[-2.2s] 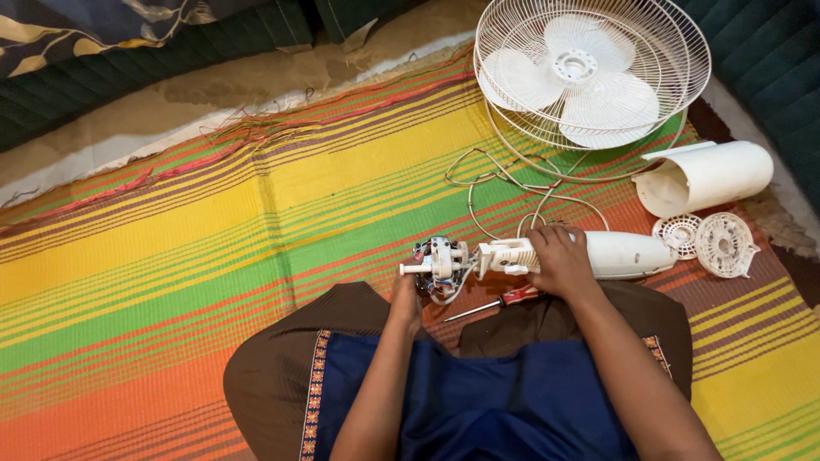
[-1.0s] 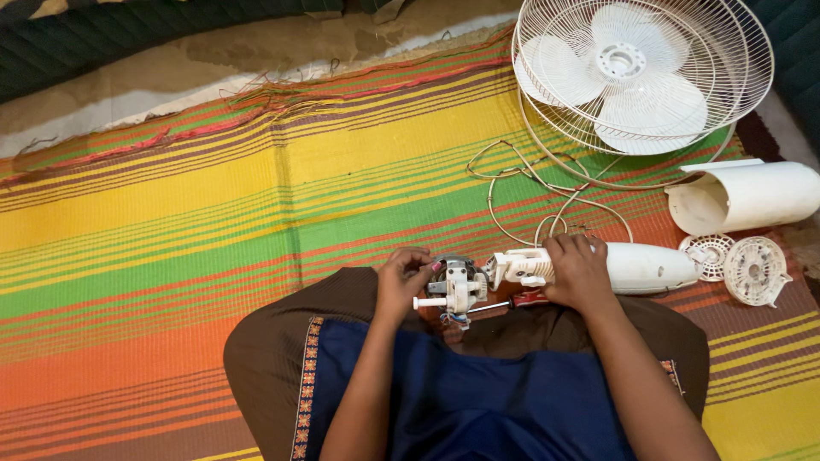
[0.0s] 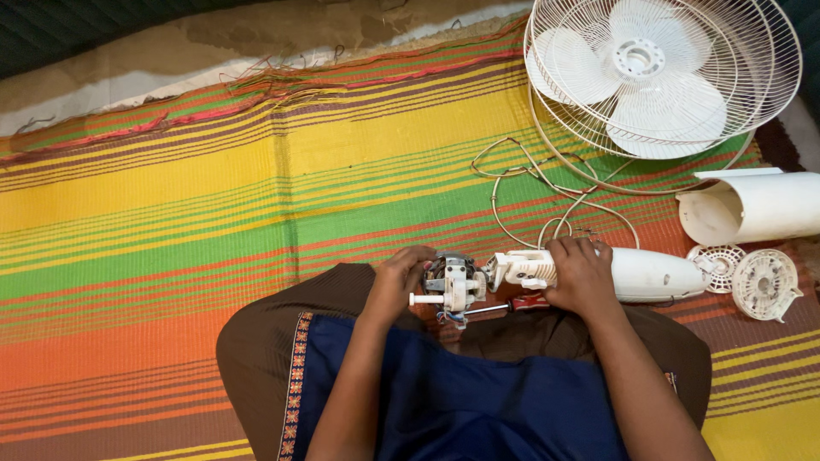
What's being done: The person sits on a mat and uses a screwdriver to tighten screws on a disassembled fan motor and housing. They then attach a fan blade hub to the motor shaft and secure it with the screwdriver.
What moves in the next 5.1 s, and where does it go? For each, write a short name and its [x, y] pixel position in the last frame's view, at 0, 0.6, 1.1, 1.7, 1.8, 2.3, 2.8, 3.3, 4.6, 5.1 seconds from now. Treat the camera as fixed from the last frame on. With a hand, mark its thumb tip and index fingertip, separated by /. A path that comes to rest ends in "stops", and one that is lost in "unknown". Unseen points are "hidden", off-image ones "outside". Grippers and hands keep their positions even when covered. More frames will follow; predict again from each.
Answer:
left hand: [428, 263]/[432, 255] [418, 273]/[434, 258] [432, 267]/[427, 262] [425, 261]/[426, 254] [426, 262]/[427, 257] [433, 266]/[427, 262] [427, 265]/[431, 257] [432, 265]/[426, 263] [415, 255]/[419, 244] [420, 265]/[434, 261]
right hand: [549, 284]/[549, 248] [547, 285]/[550, 250] [548, 285]/[549, 250] [546, 287]/[549, 251] [546, 286]/[549, 251] [545, 285]/[548, 251] [548, 289]/[549, 253] [548, 288]/[550, 254] [545, 289]/[549, 254] [523, 294]/[517, 246]

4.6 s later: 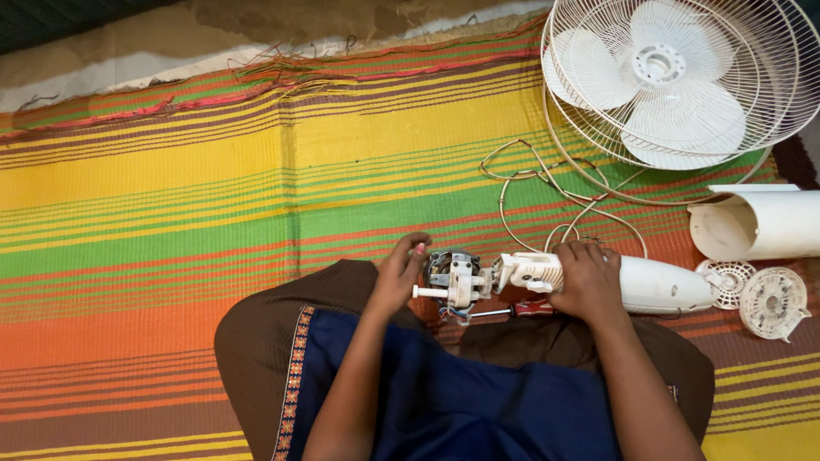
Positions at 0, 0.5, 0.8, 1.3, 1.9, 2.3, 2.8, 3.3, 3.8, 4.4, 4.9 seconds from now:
fan motor with white gearbox: [459, 280] [457, 279] [459, 275] [462, 278] [462, 275] [459, 271] [457, 268] [456, 266] stops
red, black and white screwdriver: [521, 309] [521, 309] [521, 309] [521, 309] [521, 309] [521, 309] [546, 311] [499, 321] [531, 339] [516, 324] [496, 313]
left hand: [422, 248]/[426, 237] [426, 258]/[440, 254] [427, 254]/[442, 250] [427, 257]/[441, 252] [431, 251]/[440, 257] [426, 249]/[438, 253] [423, 248]/[435, 249] [423, 246]/[434, 252] [433, 245]/[435, 241] stops
right hand: [550, 289]/[556, 254] [528, 293]/[526, 244] [486, 255]/[478, 242] [489, 260]/[485, 249] [495, 262]/[492, 244] [485, 312]/[489, 293] [501, 322]/[508, 302] [524, 318]/[520, 301] [552, 360]/[592, 323] [534, 345]/[569, 317] [501, 326]/[545, 295]

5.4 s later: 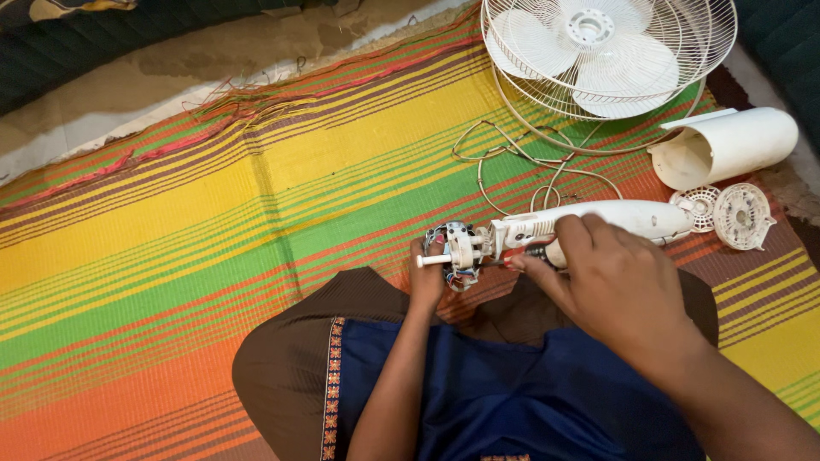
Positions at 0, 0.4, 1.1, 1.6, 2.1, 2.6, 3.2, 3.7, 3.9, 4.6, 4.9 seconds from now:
red, black and white screwdriver: [524, 256] [524, 243] [531, 241] [530, 248] [533, 249] [523, 265] [519, 249] [549, 235] [507, 231] [476, 221] [478, 217]
right hand: [528, 267]/[566, 234] [535, 262]/[567, 232] [538, 254]/[571, 219] [531, 254]/[573, 234] [542, 265]/[573, 230] [541, 294]/[530, 240] [512, 252]/[568, 255] [583, 248]/[612, 209] [549, 242]/[568, 201] [533, 236]/[549, 199] [535, 234]/[551, 198]

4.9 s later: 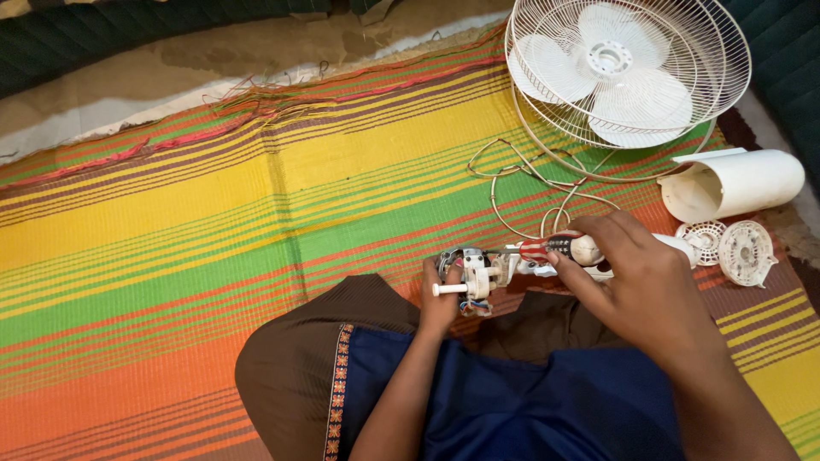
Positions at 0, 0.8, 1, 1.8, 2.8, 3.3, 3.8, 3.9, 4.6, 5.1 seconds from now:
right hand: [558, 259]/[578, 224] [560, 259]/[578, 223] [557, 259]/[575, 225] [558, 258]/[574, 222] [558, 257]/[576, 223] [556, 264]/[569, 225] [551, 265]/[565, 226] [545, 249]/[568, 214] [541, 246]/[590, 217] [555, 243]/[592, 219]

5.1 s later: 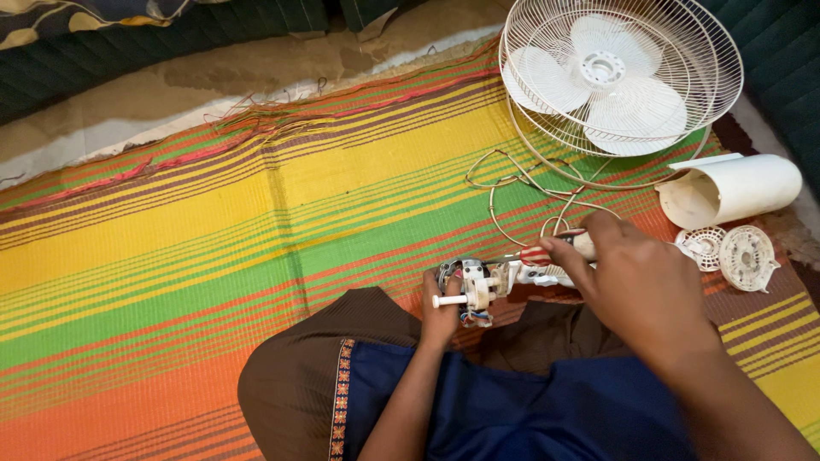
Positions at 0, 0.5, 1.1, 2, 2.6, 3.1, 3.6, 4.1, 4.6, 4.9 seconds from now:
red, black and white screwdriver: [542, 252] [539, 255] [532, 258] [532, 261] [541, 267] [534, 263] [532, 273] [535, 252] [534, 256] [537, 260]
right hand: [549, 252]/[585, 227] [555, 256]/[594, 240] [534, 262]/[581, 247] [534, 262]/[576, 247] [547, 282]/[583, 247] [535, 265]/[579, 243] [547, 300]/[546, 255] [541, 265]/[553, 232] [543, 254]/[567, 231] [541, 270]/[565, 245]

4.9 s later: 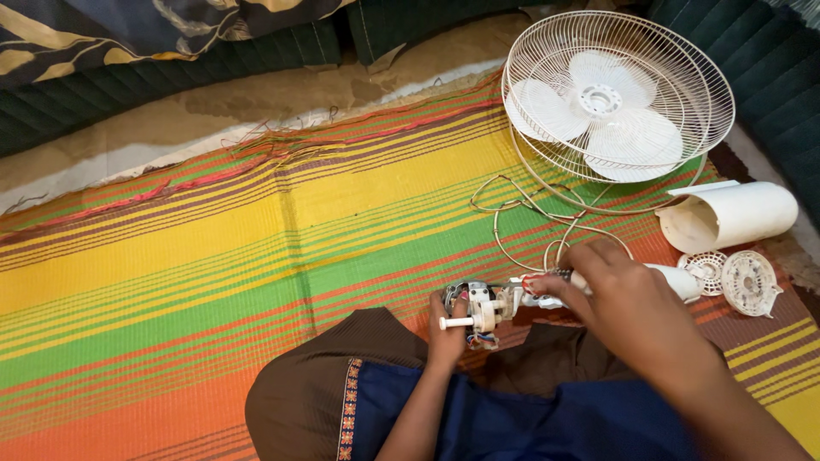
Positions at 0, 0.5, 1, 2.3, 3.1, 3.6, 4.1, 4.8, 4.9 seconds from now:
right hand: [544, 291]/[567, 267] [538, 278]/[576, 259] [524, 277]/[543, 259] [542, 270]/[578, 262] [554, 303]/[558, 258] [542, 286]/[568, 249] [544, 278]/[596, 291] [545, 278]/[583, 276] [546, 286]/[576, 250]

